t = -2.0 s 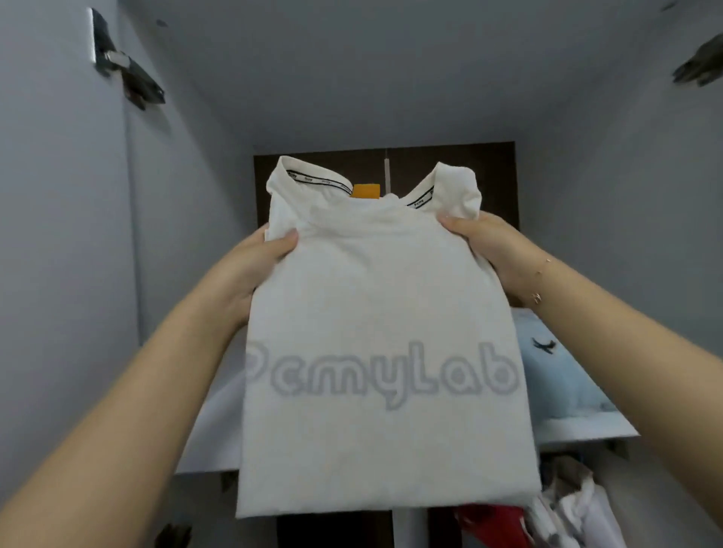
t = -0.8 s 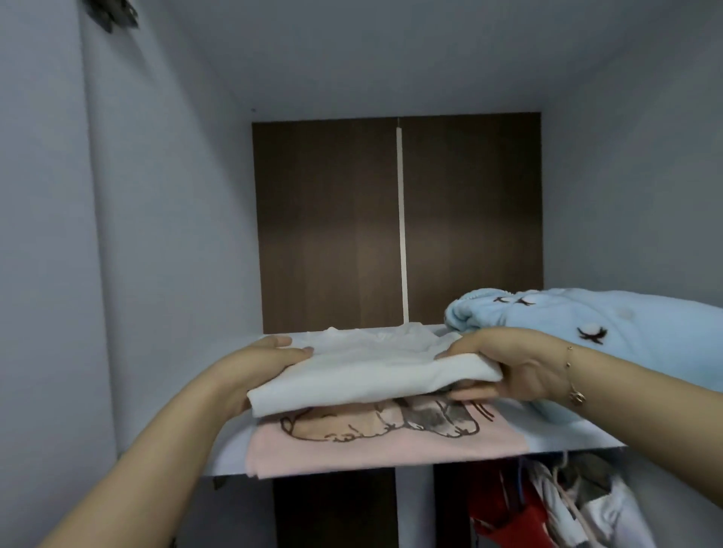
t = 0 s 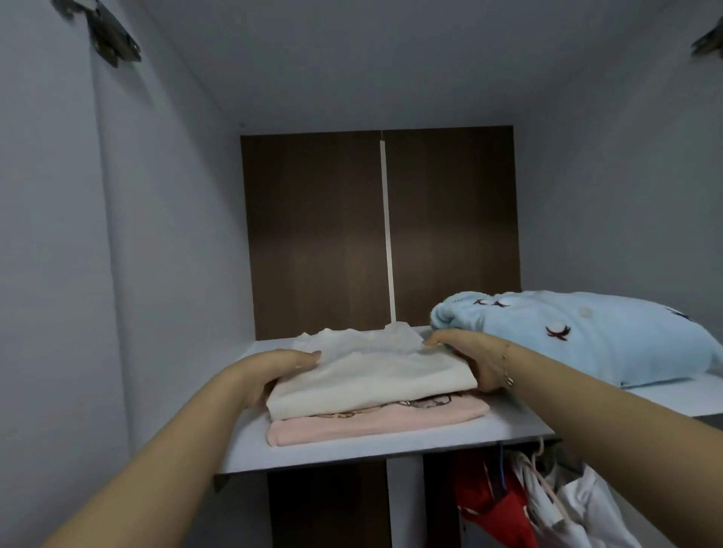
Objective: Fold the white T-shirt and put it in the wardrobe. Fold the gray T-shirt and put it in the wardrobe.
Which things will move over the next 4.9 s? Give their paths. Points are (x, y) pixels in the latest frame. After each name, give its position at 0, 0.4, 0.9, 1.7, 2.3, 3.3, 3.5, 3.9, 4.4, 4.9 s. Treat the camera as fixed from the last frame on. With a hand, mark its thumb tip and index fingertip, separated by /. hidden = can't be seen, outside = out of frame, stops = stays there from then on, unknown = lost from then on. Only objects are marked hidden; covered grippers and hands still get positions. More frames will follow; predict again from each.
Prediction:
left hand: (325, 363)/(317, 375) (323, 349)/(315, 328) (325, 376)/(311, 356) (406, 388)/(398, 358) unknown
right hand: (419, 349)/(423, 358) (406, 348)/(398, 352) (414, 364)/(409, 358) (436, 407)/(432, 374) unknown

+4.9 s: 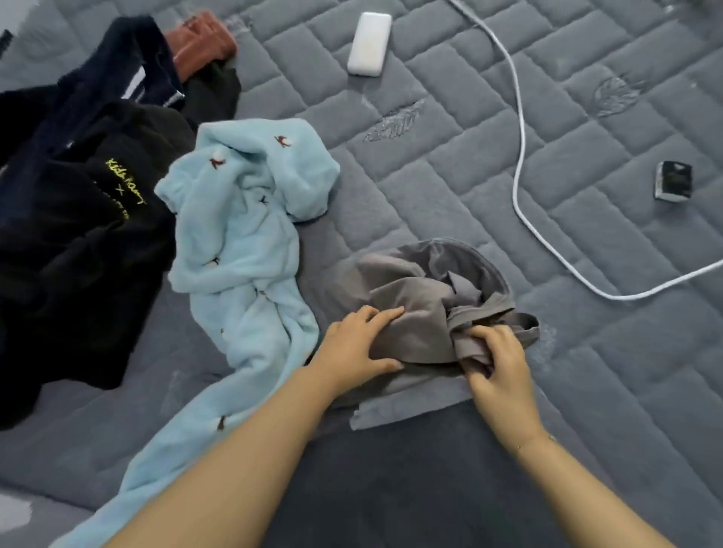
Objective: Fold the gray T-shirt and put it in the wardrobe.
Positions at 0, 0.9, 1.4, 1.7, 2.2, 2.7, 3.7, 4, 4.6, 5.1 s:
gray printed T-shirt: (420, 328) (496, 389) (558, 434) (626, 496) outside outside outside outside (720, 460) outside
left hand: (400, 359)/(401, 307) (540, 306)/(535, 285) (578, 290)/(574, 301) outside outside outside (544, 314)/(526, 311) (537, 280)/(527, 253) (540, 475)/(511, 429) outside
right hand: (468, 363)/(460, 336) (586, 408)/(587, 420) outside/(710, 476) outside outside outside (570, 483)/(568, 490) outside outside outside

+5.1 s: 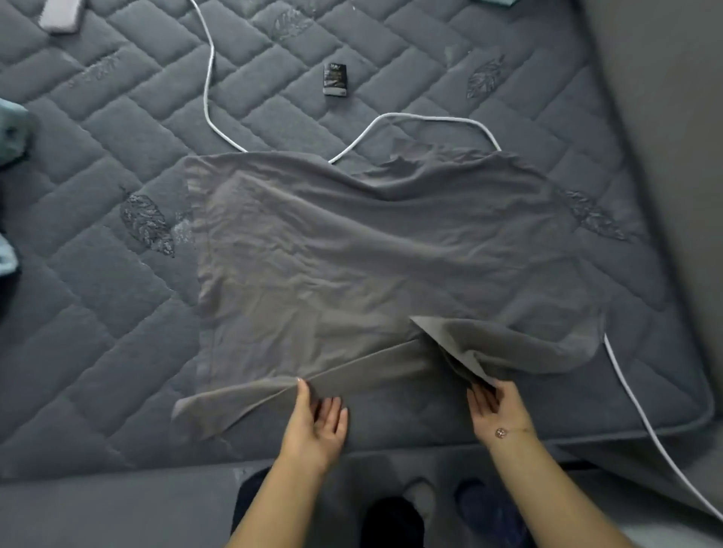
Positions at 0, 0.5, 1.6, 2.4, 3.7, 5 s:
gray printed T-shirt: (384, 271) (404, 300) (391, 246) (373, 241) (407, 238) (401, 240)
left hand: (308, 374)/(326, 385) (302, 420)/(318, 417) (290, 300)/(266, 299) (203, 335)/(182, 346) (444, 273)/(424, 266) (363, 178)/(356, 163)
right hand: (490, 377)/(487, 377) (575, 489)/(580, 489) (512, 288)/(504, 285) (425, 332)/(430, 341) (542, 310)/(527, 298) (429, 157)/(425, 138)

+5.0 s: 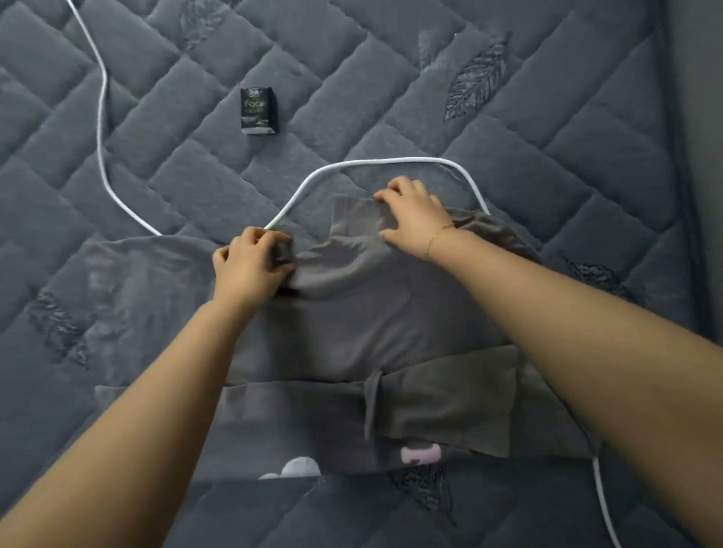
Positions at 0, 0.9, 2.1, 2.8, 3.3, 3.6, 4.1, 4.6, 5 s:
gray printed T-shirt: (339, 345) (312, 391) (299, 396) (279, 398) (284, 391) (304, 389) (321, 394) (338, 412) (336, 396)
left hand: (292, 263)/(286, 238) (259, 392)/(256, 395) (140, 298)/(139, 292) (121, 344)/(121, 337) (209, 372)/(214, 337) (252, 383)/(257, 341) (369, 417)/(387, 390) (370, 365)/(369, 359) (352, 339)/(329, 336)
right hand: (380, 227)/(377, 194) (465, 422)/(462, 417) (203, 383)/(213, 371) (264, 402)/(261, 416) (314, 387)/(319, 384) (323, 431)/(319, 430) (426, 448)/(427, 460) (490, 362)/(488, 359) (480, 339)/(499, 329)

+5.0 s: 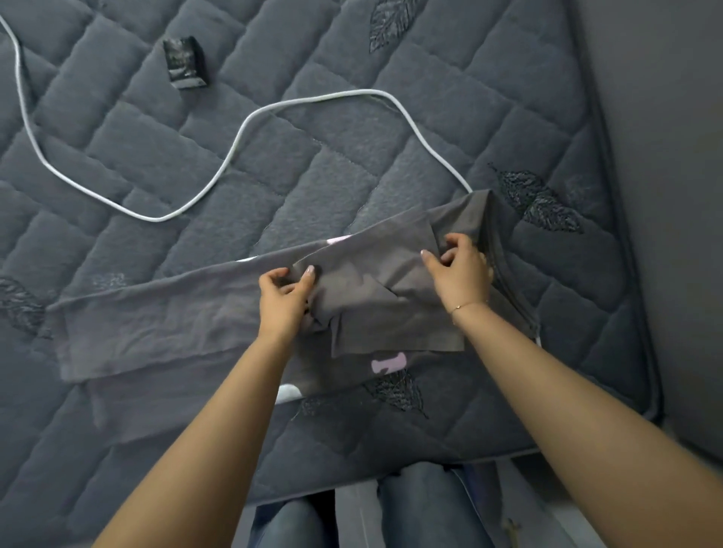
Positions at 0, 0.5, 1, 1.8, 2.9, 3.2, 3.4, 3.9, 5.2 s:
gray printed T-shirt: (305, 322) (300, 315) (362, 314) (184, 376) (135, 365) (162, 359) (161, 352) (92, 424) hidden
left hand: (312, 269)/(292, 272) (340, 290)/(311, 243) (472, 212)/(458, 207) (208, 264)/(209, 254) (45, 419)/(41, 427) (145, 419)/(175, 419) (170, 395)/(203, 394) (90, 472)/(123, 447) unknown
right hand: (428, 249)/(445, 240) (475, 268)/(480, 266) (504, 323)/(504, 321) (275, 426)/(288, 442) (139, 369)/(125, 365) (152, 299)/(162, 272) (124, 328)/(143, 295) (60, 408)/(40, 371) unknown

